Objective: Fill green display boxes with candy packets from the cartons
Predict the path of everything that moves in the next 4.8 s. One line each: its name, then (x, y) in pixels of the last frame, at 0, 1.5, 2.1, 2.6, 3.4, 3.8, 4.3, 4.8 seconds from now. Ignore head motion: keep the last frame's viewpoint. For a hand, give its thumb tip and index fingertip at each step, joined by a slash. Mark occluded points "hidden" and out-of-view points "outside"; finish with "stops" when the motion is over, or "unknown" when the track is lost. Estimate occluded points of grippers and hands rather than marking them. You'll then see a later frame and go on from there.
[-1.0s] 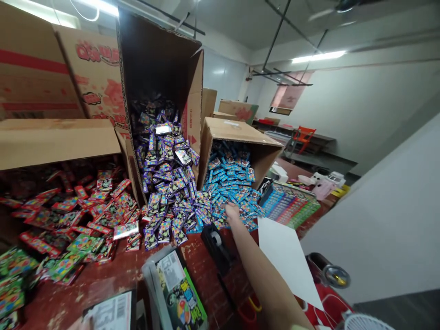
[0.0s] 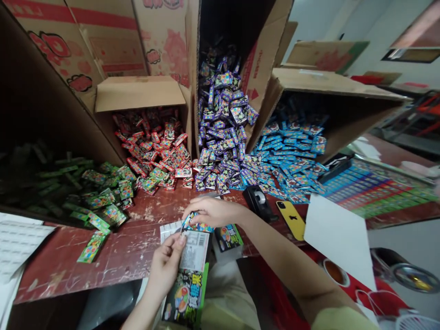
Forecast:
narrow green and black candy sleeve: (188, 275) (175, 279) (179, 279) (176, 268) (171, 277) (174, 278) (166, 271) (149, 275)
purple candy packet: hidden (185, 215) (186, 223) hidden hidden hidden hidden hidden
red candy packet: (183, 172) (183, 172) (183, 172) (184, 173) (174, 220) (175, 229) hidden hidden
left hand: (184, 238)/(190, 235) (178, 238)/(162, 233) (181, 242)/(167, 238) (172, 236)/(163, 237) (167, 239)/(156, 237) (170, 243)/(157, 238) (161, 238)/(157, 242) (140, 244)/(136, 247)
right hand: (191, 224)/(184, 219) (177, 205)/(175, 203) (174, 224)/(174, 217) (178, 182)/(178, 179) (160, 214)/(155, 211) (166, 227)/(160, 223) (157, 215)/(165, 223) unknown

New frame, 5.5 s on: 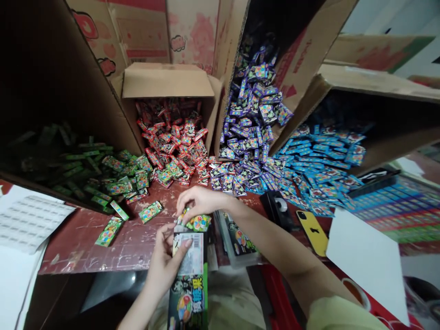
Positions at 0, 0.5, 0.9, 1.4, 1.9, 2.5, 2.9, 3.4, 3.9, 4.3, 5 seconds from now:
narrow green and black candy sleeve: (188, 278) (187, 282) (191, 282) (190, 281) (192, 289) (190, 288) (186, 279) (186, 281) (189, 287) (192, 267) (198, 285)
green candy packet: (196, 222) (188, 236) hidden hidden hidden hidden hidden hidden hidden hidden hidden
left hand: (188, 240)/(175, 228) (182, 245)/(174, 237) (188, 244)/(178, 232) (185, 247)/(171, 233) (192, 245)/(188, 238) (189, 240)/(188, 239) (184, 232)/(184, 237) (185, 234)/(183, 237) (194, 242)/(182, 238) (196, 269)/(191, 249) (191, 248)/(183, 234)
right hand: (182, 226)/(179, 214) (193, 244)/(193, 234) (198, 242)/(198, 236) (199, 233)/(195, 227) (197, 242)/(197, 241) (200, 232)/(194, 234) (194, 216)/(195, 217) (193, 212)/(193, 198) (188, 237)/(185, 214) (202, 221)/(199, 204) (209, 243)/(219, 223)

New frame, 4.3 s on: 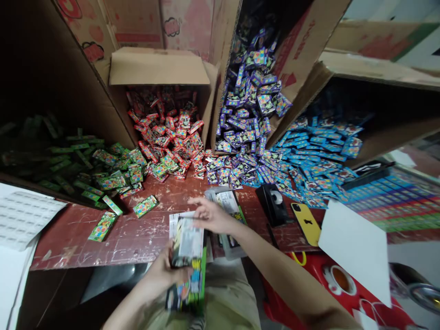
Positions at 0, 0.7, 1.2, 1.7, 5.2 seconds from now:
narrow green and black candy sleeve: (187, 261) (192, 278) (189, 287) (193, 286) hidden
green display box with white-lined lid: (390, 196) (390, 196) (390, 196) (390, 196) outside
left hand: (190, 263)/(187, 243) (186, 242)/(178, 229) (187, 244)/(184, 242) (196, 244)/(191, 240) (410, 184)/(411, 172)
right hand: (197, 215)/(195, 199) (204, 237)/(214, 217) (194, 242)/(205, 217) (209, 236)/(207, 218) (407, 262)/(386, 253)

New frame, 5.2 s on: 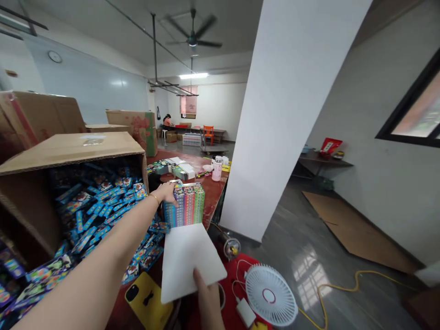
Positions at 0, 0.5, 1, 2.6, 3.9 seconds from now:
green display box with white-lined lid: (184, 207) (175, 196) hidden hidden hidden
left hand: (179, 193)/(177, 185) (177, 205)/(170, 198) unknown
right hand: (197, 261)/(197, 255) (192, 183)/(196, 180) unknown

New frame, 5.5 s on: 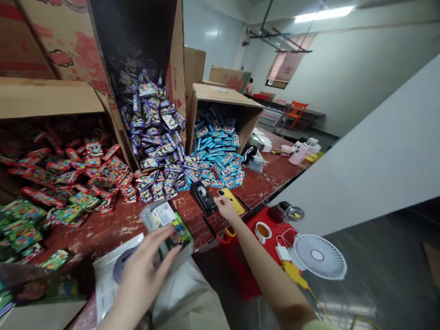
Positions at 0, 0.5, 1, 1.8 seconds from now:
green display box with white-lined lid: (31, 307) (31, 307) (31, 307) outside
left hand: (190, 230)/(190, 221) (211, 211)/(209, 205) (211, 214)/(218, 208) outside
right hand: (212, 196)/(212, 204) (216, 200)/(213, 201) (217, 215)/(218, 219) (26, 265)/outside

